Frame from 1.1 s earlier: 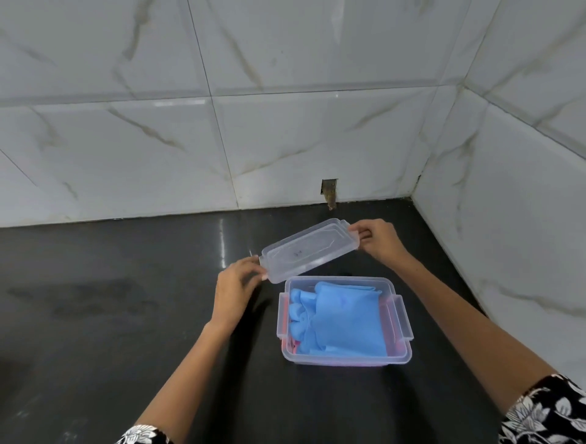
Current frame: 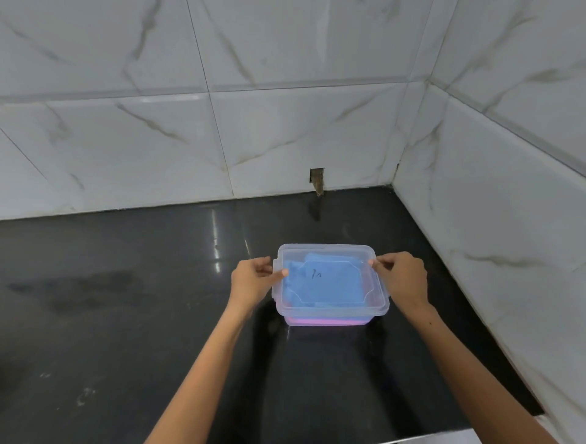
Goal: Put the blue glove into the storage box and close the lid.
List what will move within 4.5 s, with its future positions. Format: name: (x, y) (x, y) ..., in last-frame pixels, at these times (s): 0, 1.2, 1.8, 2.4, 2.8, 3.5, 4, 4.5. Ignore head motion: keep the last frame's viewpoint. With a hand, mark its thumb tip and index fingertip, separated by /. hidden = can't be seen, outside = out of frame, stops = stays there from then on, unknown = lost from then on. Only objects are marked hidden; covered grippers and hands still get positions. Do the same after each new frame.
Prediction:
clear plastic lid: (330, 278) (330, 280) (325, 281) (323, 281) (323, 281) (323, 281) (234, 268) (208, 259)
clear storage box with red latches: (330, 291) (329, 292) (323, 293) (321, 293) (322, 293) (322, 293) (238, 281) (214, 271)
left hand: (286, 268)/(282, 265) (283, 274)/(272, 267) (279, 275)/(280, 261) (278, 273)/(272, 267) (278, 271)/(273, 267) (274, 283)/(270, 269) (186, 275)/(179, 267) (159, 264)/(154, 258)
right hand: (371, 260)/(373, 268) (375, 274)/(377, 275) (371, 278)/(369, 293) (370, 276)/(382, 286) (371, 274)/(383, 283) (373, 291)/(376, 283) (283, 270)/(288, 269) (253, 259)/(259, 253)

